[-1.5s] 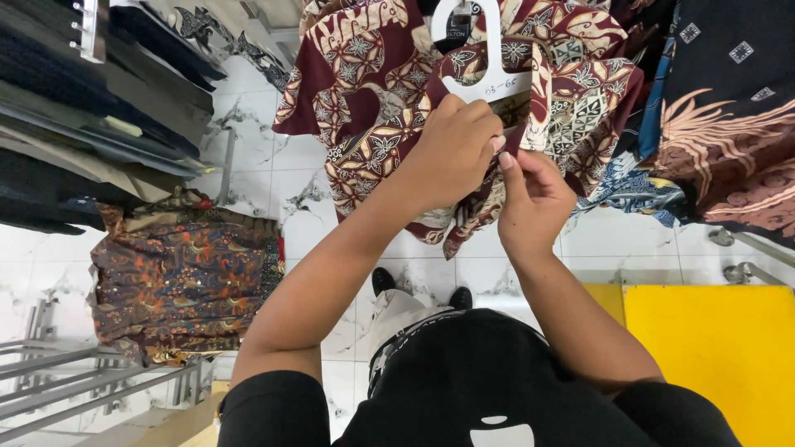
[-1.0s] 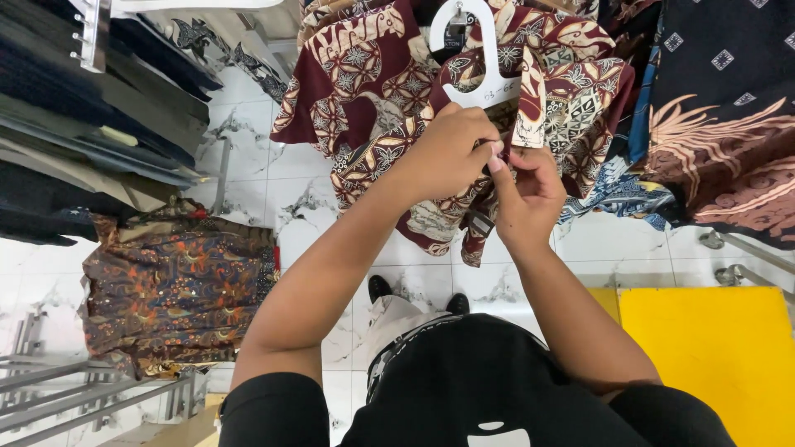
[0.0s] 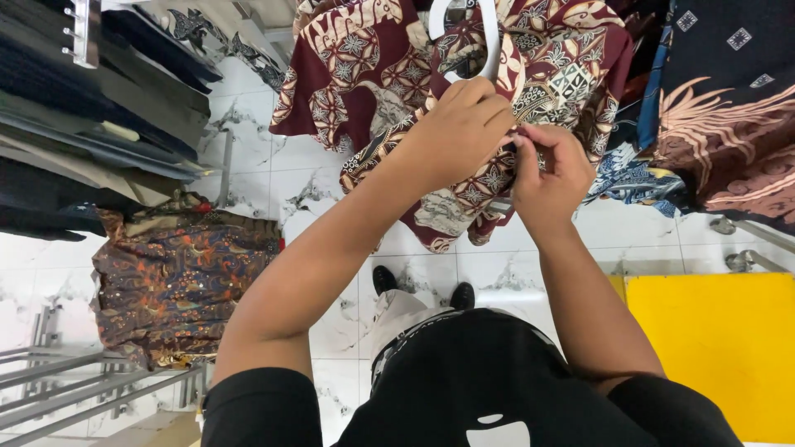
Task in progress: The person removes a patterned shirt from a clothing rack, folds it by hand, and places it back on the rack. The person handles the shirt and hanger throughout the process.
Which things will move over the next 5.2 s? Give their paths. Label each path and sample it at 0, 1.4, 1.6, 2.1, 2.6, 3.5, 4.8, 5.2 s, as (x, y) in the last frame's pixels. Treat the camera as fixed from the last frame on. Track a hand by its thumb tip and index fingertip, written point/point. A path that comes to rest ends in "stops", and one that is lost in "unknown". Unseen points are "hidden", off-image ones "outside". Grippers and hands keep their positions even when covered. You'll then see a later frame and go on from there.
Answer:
maroon and cream batik shirt: (491, 137) (482, 126) (478, 127) (474, 124) (475, 124) (467, 133) (458, 143) (446, 143)
white plastic hanger: (487, 68) (471, 75) (475, 76) (470, 74) (471, 75) (473, 68) (467, 79) (464, 74)
left hand: (506, 129)/(498, 128) (487, 130)/(493, 126) (486, 129)/(493, 127) (478, 128)/(486, 132) (486, 136)/(491, 132) (425, 80)/(425, 83) (318, 169)/(274, 183) (318, 237)/(302, 237)
right hand: (525, 133)/(526, 129) (510, 132)/(504, 126) (501, 132)/(505, 130) (499, 138)/(492, 131) (498, 143)/(500, 153) (507, 68)/(526, 73) (621, 137)/(627, 149) (570, 260)/(579, 258)

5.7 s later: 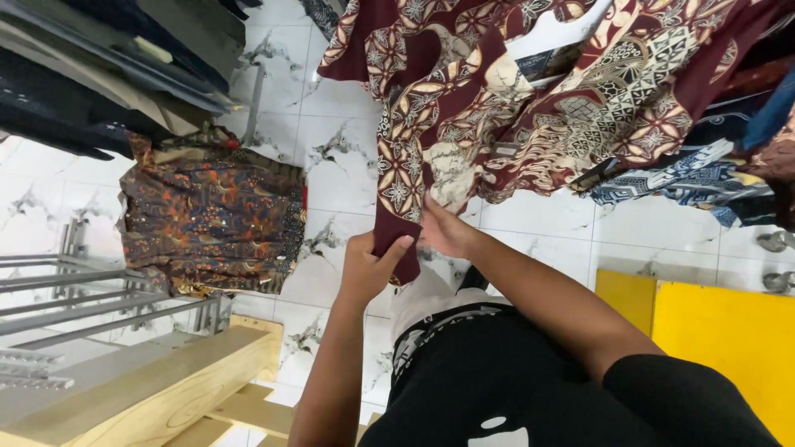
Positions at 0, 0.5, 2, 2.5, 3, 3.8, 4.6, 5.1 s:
maroon and cream batik shirt: (497, 118) (490, 128) (524, 130) (526, 124) (518, 121) (518, 126) (509, 110) (516, 107)
white plastic hanger: (559, 30) (553, 27) (563, 31) (564, 33) (556, 31) (542, 33) (546, 21) (548, 12)
left hand: (407, 238)/(397, 258) (381, 202)/(385, 205) (411, 162)/(416, 194) (406, 161)/(412, 183) (410, 179)/(414, 208) (432, 200)/(426, 232) (407, 200)/(417, 224) (373, 177)/(385, 197)
right hand: (423, 188)/(393, 202) (455, 181)/(442, 205) (542, 178)/(539, 197) (543, 176)/(541, 196) (535, 190)/(533, 212) (529, 194)/(530, 205) (508, 183)/(532, 189) (494, 190)/(505, 177)

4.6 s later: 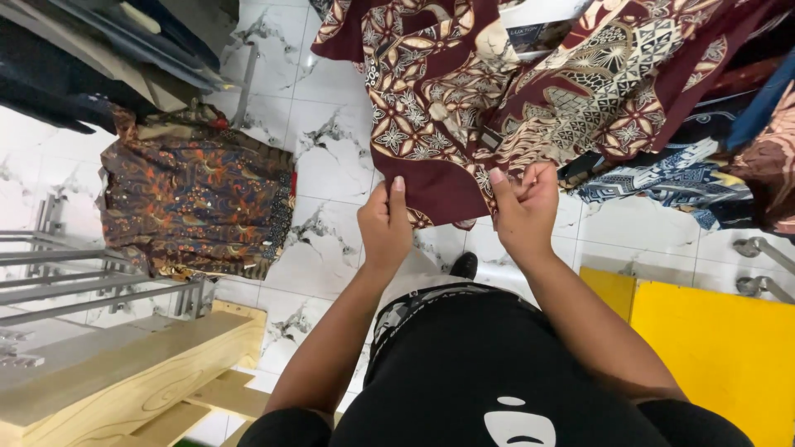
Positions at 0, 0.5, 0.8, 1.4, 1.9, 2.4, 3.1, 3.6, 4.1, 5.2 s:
maroon and cream batik shirt: (503, 99) (511, 97) (499, 86) (502, 76) (520, 93) (524, 128) (545, 146) (546, 143) (558, 150) (573, 147)
white plastic hanger: (544, 10) (547, 2) (552, 9) (569, 20) (557, 21) (532, 35) hidden hidden hidden hidden
left hand: (397, 185)/(407, 209) (365, 160)/(375, 182) (296, 139)/(307, 156) (343, 170)/(349, 175) (490, 212)/(488, 212) (578, 229)/(569, 209) (554, 240)/(561, 235) (533, 237)/(528, 258) (531, 223)/(520, 265) (558, 229)/(551, 259)
right hand: (499, 173)/(521, 180) (485, 180)/(496, 167) (671, 42)/(734, 22) (645, 112)/(674, 142) (658, 136)/(651, 142) (615, 213)/(608, 191) (673, 172)/(663, 187) (684, 182)/(660, 192) (702, 172)/(678, 193) (691, 176)/(673, 194)

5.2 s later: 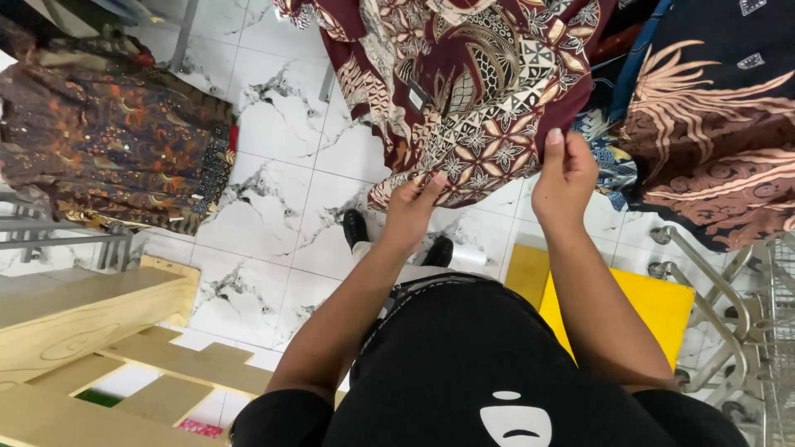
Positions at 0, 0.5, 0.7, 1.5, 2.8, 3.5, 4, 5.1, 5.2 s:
maroon and cream batik shirt: (453, 93) (449, 100) (447, 100) (460, 97) (471, 95) (474, 100) (473, 100) (487, 87) (490, 88)
left hand: (436, 177)/(427, 207) (424, 180)/(413, 223) (429, 170)/(420, 212) (445, 177)/(443, 215) (462, 184)/(463, 190) (475, 194)/(474, 192) (484, 190)/(480, 193) (536, 225)/(530, 219) (543, 232)/(539, 223)
right hand: (560, 134)/(544, 151) (519, 172)/(505, 189) (538, 168)/(519, 183) (525, 205)/(515, 212) (548, 208)/(544, 216) (579, 215)/(557, 229) (601, 208)/(585, 215) (568, 196)/(552, 183) (557, 194)/(542, 183)

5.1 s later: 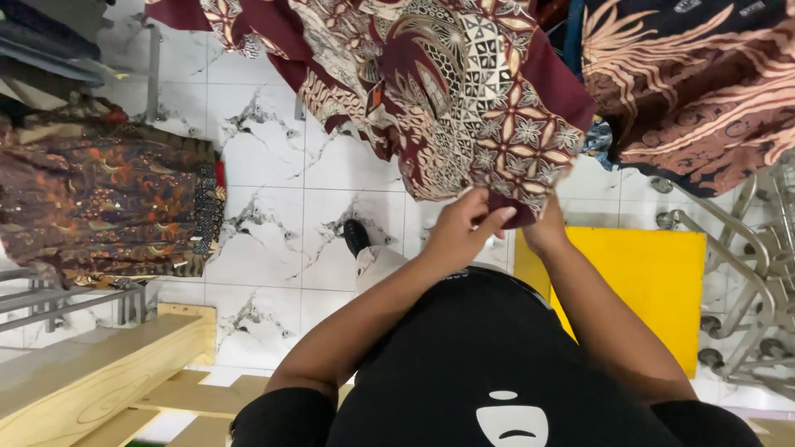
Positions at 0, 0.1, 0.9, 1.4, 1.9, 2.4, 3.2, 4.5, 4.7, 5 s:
maroon and cream batik shirt: (435, 84) (438, 85) (448, 133) (422, 128) (349, 125) (371, 141) (373, 123) (380, 128) stops
left hand: (509, 212)/(504, 206) (518, 218)/(514, 209) (344, 160)/(382, 166) (254, 166)/(270, 162) (165, 164)/(187, 179) (192, 169)/(208, 190) (211, 174)/(221, 202) (267, 217)/(263, 228) (255, 213)/(269, 220) (243, 204)/(257, 226)
right hand: (541, 175)/(522, 165) (529, 174)/(513, 166) (513, 255)/(474, 230) (539, 221)/(529, 221) (517, 205)/(501, 208) (559, 200)/(545, 226) (552, 199)/(543, 234) (472, 247)/(475, 264) (489, 245)/(483, 250) (514, 228)/(499, 236)

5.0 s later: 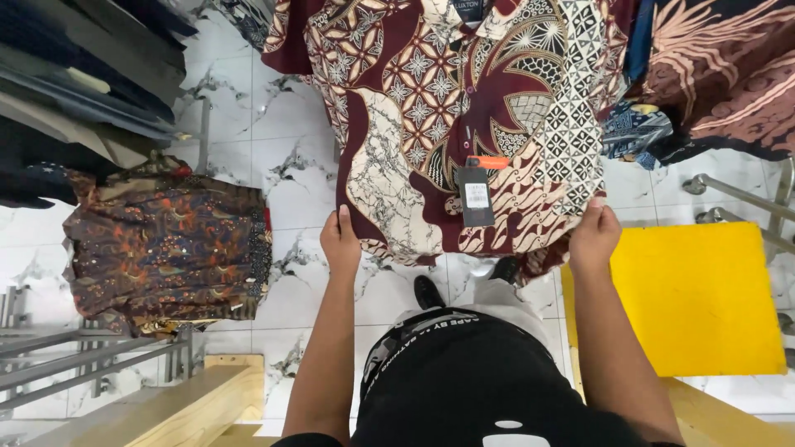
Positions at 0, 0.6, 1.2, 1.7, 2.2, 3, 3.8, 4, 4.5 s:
maroon and cream batik shirt: (466, 122) (464, 135) (464, 130) (461, 136) (459, 122) (458, 102) outside outside outside
left hand: (341, 210)/(352, 230) (346, 236)/(355, 238) (390, 251)/(367, 240) (357, 255)/(358, 257) (337, 202)/(342, 213) (386, 200)/(367, 191) (383, 10)/outside outside outside
right hand: (597, 205)/(581, 216) (561, 235)/(560, 249) (563, 230)/(582, 229) (564, 253)/(557, 269) (590, 192)/(587, 209) (532, 171)/(532, 174) outside outside outside

